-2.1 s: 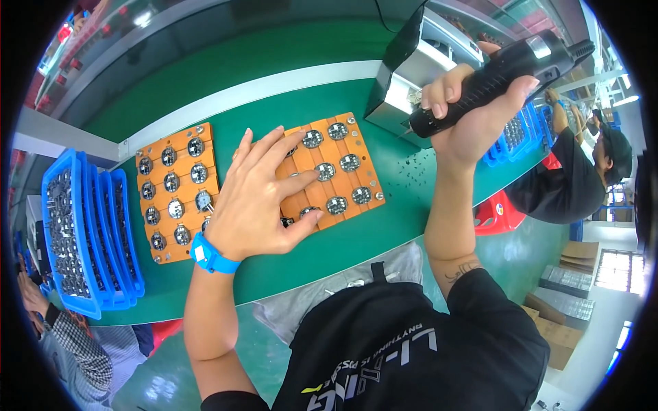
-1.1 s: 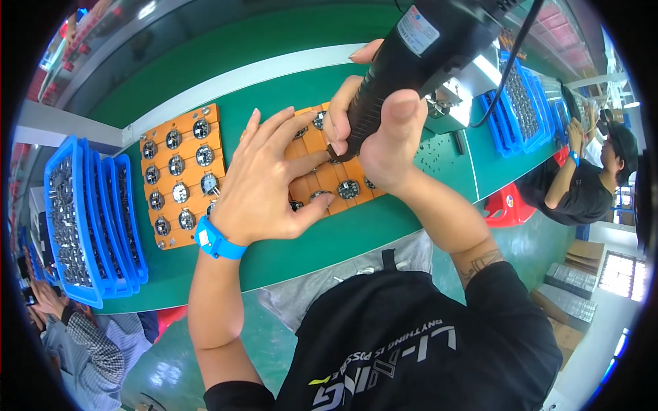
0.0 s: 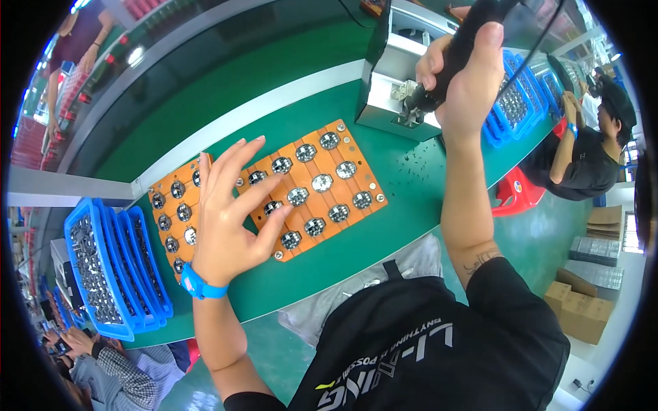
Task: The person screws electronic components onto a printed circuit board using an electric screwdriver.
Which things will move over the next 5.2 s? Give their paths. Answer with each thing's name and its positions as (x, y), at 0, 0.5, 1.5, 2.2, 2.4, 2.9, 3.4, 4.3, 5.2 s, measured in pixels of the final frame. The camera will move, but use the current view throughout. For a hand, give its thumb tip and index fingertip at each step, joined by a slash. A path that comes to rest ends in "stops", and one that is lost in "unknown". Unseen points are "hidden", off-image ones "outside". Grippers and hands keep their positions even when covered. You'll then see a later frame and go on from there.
black electric screwdriver: (465, 43) (353, 112) (316, 88) (492, 52) (481, 50) (338, 107) (311, 122) (396, 85) (443, 71)
left hand: (280, 213)/(280, 185) (296, 231)/(294, 204) (299, 224)/(295, 202) (292, 226)/(291, 202) (288, 227)/(286, 203) (284, 229)/(286, 202) (282, 230)/(287, 201) (280, 225)/(279, 195) (253, 225)/(265, 205)
right hand: (500, 29)/(449, 11) (384, 156)/(301, 81) (303, 145)/(278, 94) (529, 59)/(474, 21) (514, 42)/(460, 19) (391, 135)/(291, 72) (340, 163)/(277, 97) (399, 146)/(335, 95) (511, 75)/(394, 26)

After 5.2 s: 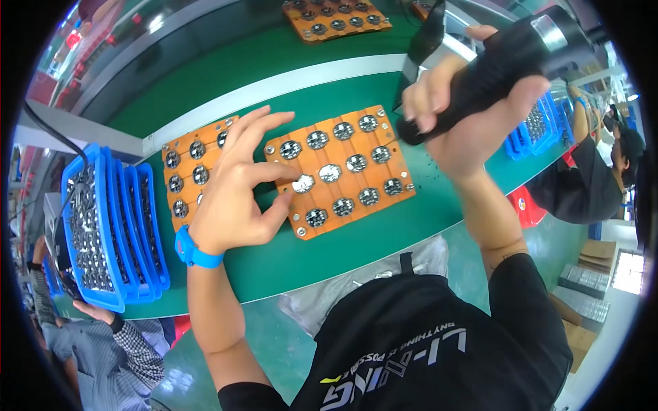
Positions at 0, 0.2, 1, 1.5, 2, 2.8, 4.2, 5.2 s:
black electric screwdriver: (493, 74) (389, 91) (307, 76) (509, 67) (518, 58) (329, 95) (523, 54) (500, 76)
left hand: (276, 198)/(292, 178) (280, 208)/(293, 185) (282, 207)/(291, 189) (277, 204)/(287, 192) (270, 206)/(286, 188) (271, 207)/(290, 184) (359, 152)/(356, 110) (351, 176)/(360, 143)
right hand: (549, 88)/(454, 26) (438, 149)/(323, 55) (295, 137)/(274, 91) (553, 94)/(466, 10) (571, 99)/(530, 36) (360, 134)/(289, 71) (564, 75)/(489, 18) (553, 102)/(485, 36)

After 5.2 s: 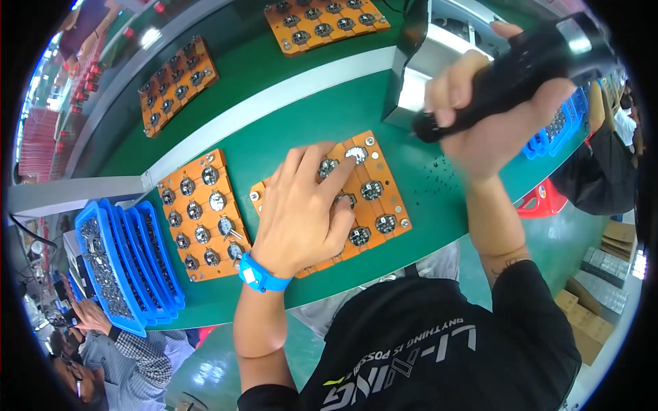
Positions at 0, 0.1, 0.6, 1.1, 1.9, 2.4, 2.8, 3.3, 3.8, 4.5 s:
black electric screwdriver: (509, 77) (486, 87) (561, 88) (523, 58) (452, 95) (504, 104) (534, 110) (568, 116) (542, 106) (538, 118)
left hand: (338, 202)/(347, 163) (337, 201)/(347, 161) (341, 202)/(348, 163) (338, 201)/(345, 161) (342, 203)/(347, 165) (342, 198)/(348, 164) (362, 167)/(356, 154) (354, 159)/(348, 156) (356, 162)/(352, 155) (351, 170)/(350, 158)
right hand: (578, 113)/(486, 22) (553, 130)/(447, 29) (628, 143)/(531, 3) (588, 97)/(538, 42) (497, 144)/(400, 40) (571, 166)/(477, 38) (577, 172)/(520, 58) (615, 172)/(578, 69) (618, 136)/(565, 70) (603, 152)/(544, 115)

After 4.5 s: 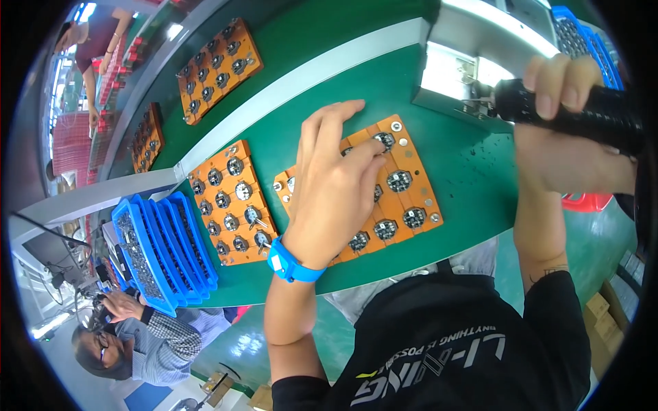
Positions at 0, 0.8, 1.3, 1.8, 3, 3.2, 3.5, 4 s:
black electric screwdriver: (586, 113) (559, 107) (569, 112) (581, 103) (601, 95) (601, 85) (569, 41) (480, 53)
left hand: (374, 161)/(373, 148) (378, 161)/(373, 146) (384, 151)/(382, 143) (377, 153)/(377, 143) (467, 8)/outside (359, 100)/(369, 80) (329, 150)/(337, 133) (370, 183)/(366, 154)

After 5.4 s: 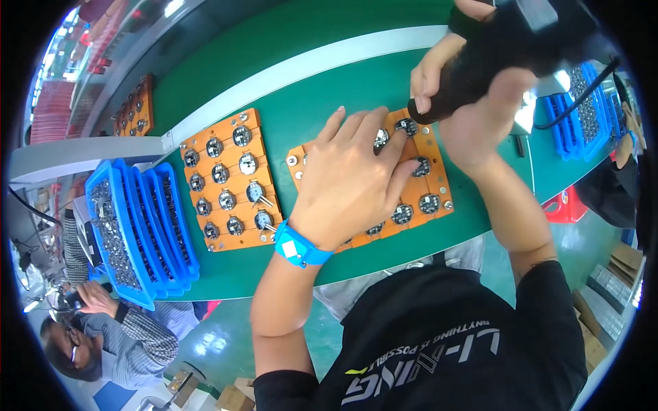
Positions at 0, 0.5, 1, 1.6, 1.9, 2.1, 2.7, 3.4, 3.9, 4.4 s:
black electric screwdriver: (493, 57) (602, 97) (565, 63) (502, 64) (455, 49) (458, 38) (596, 77) (513, 96) (516, 87) hidden
left hand: (404, 164)/(396, 134) (394, 162)/(389, 136) (393, 165)/(387, 133) (382, 166)/(382, 134) (379, 167)/(377, 140) (366, 166)/(362, 141) (362, 161)/(360, 146) (365, 158)/(364, 144) (367, 153)/(365, 144) (363, 160)/(363, 146)

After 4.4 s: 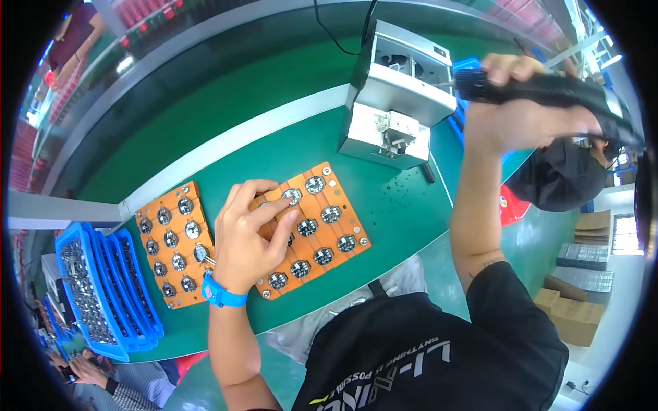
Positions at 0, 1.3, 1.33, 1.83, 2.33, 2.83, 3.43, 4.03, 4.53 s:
black electric screwdriver: (540, 95) (450, 64) (451, 69) (371, 114) (341, 122) (321, 106) (477, 80) (343, 118) (330, 132)
left hand: (288, 214)/(286, 203) (295, 212)/(287, 196) (296, 214)/(288, 199) (289, 214)/(285, 199) (290, 216)/(290, 204) (293, 217)/(291, 202) (278, 223)/(277, 203) (274, 224)/(279, 199) (274, 227)/(280, 202)
right hand: (588, 154)/(556, 60) (477, 61)/(431, 46) (473, 59)/(426, 48) (410, 139)/(329, 69) (358, 155)/(307, 94) (318, 148)/(286, 92) (520, 105)/(451, 51) (393, 144)/(304, 95) (368, 165)/(295, 102)

